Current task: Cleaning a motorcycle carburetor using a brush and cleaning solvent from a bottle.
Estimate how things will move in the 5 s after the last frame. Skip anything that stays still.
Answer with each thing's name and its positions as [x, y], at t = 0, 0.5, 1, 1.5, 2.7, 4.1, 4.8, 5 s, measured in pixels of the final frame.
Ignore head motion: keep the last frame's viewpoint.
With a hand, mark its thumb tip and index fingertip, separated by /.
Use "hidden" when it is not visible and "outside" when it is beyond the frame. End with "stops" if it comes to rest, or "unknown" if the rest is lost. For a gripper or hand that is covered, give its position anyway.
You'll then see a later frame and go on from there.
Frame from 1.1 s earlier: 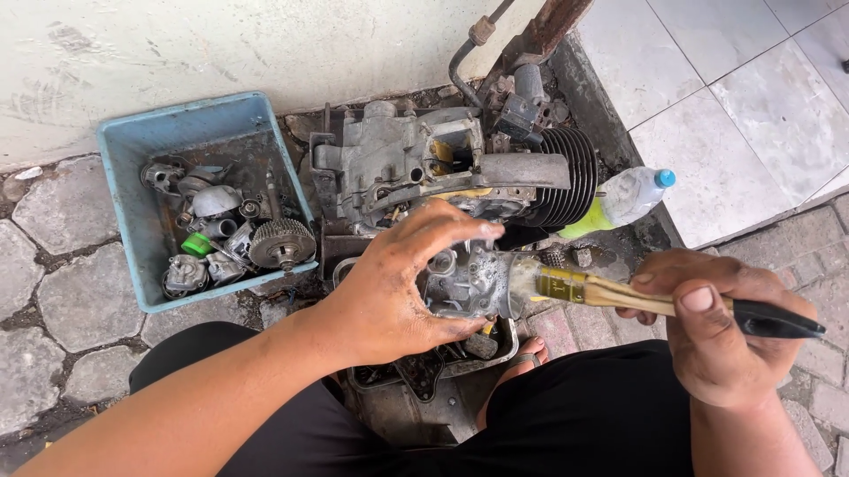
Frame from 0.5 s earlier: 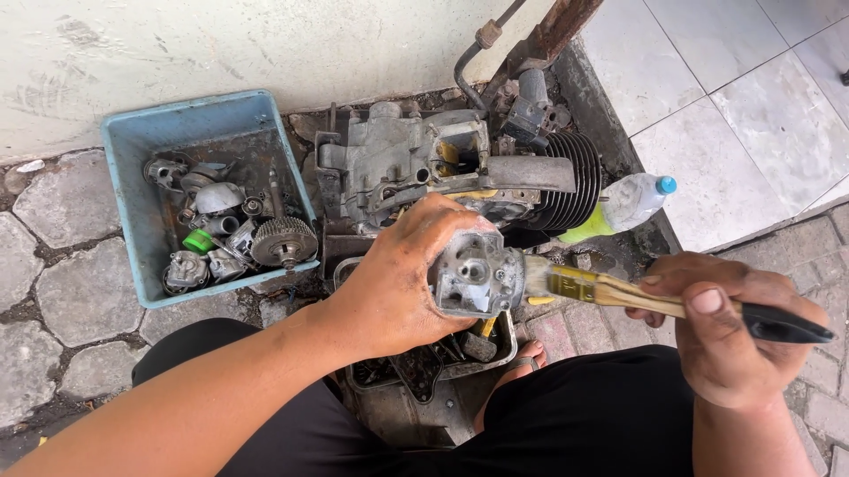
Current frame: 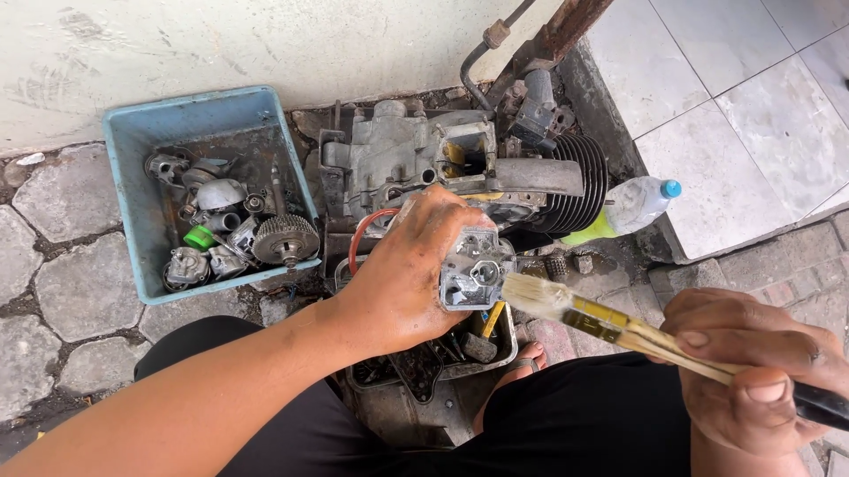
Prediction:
gray metal carburetor: [475, 272] [481, 279] [481, 279] [485, 284] [509, 316] [574, 310] [579, 302] [555, 295]
wooden paintbrush with black handle tip: [657, 344] [567, 368] [601, 381] [675, 315] [576, 248] [661, 235] [672, 230] [634, 226]
left hand: [488, 300]/[492, 231] [468, 302]/[498, 244] [461, 312]/[496, 245] [489, 316]/[500, 241] [531, 387]/[524, 269] [491, 313]/[463, 326] [505, 301]/[488, 306] [511, 310]/[490, 321]
right hand: [764, 373]/[716, 358] [601, 427]/[576, 386] [666, 437]/[628, 384] [796, 354]/[741, 342] [517, 365]/[576, 301] [581, 334]/[652, 298] [600, 323]/[663, 292] [566, 324]/[584, 302]

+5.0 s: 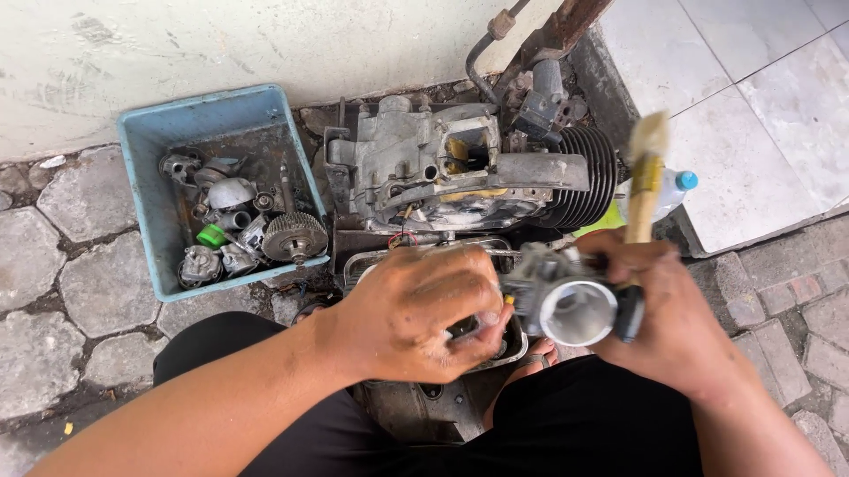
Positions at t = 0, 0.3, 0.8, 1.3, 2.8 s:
gray metal carburetor: [557, 294] [542, 303] [545, 312] [524, 299] [538, 298]
wooden paintbrush with black handle tip: [639, 223] [563, 226] [575, 223] [554, 222] [616, 222]
left hand: [507, 311]/[483, 323] [565, 354]/[540, 357] [576, 349]/[546, 345] [576, 347]/[538, 344] [563, 370]/[597, 279]
right hand: [569, 324]/[587, 301] [521, 311]/[551, 249] [528, 318]/[553, 262] [525, 307]/[523, 263] [562, 297]/[595, 279]

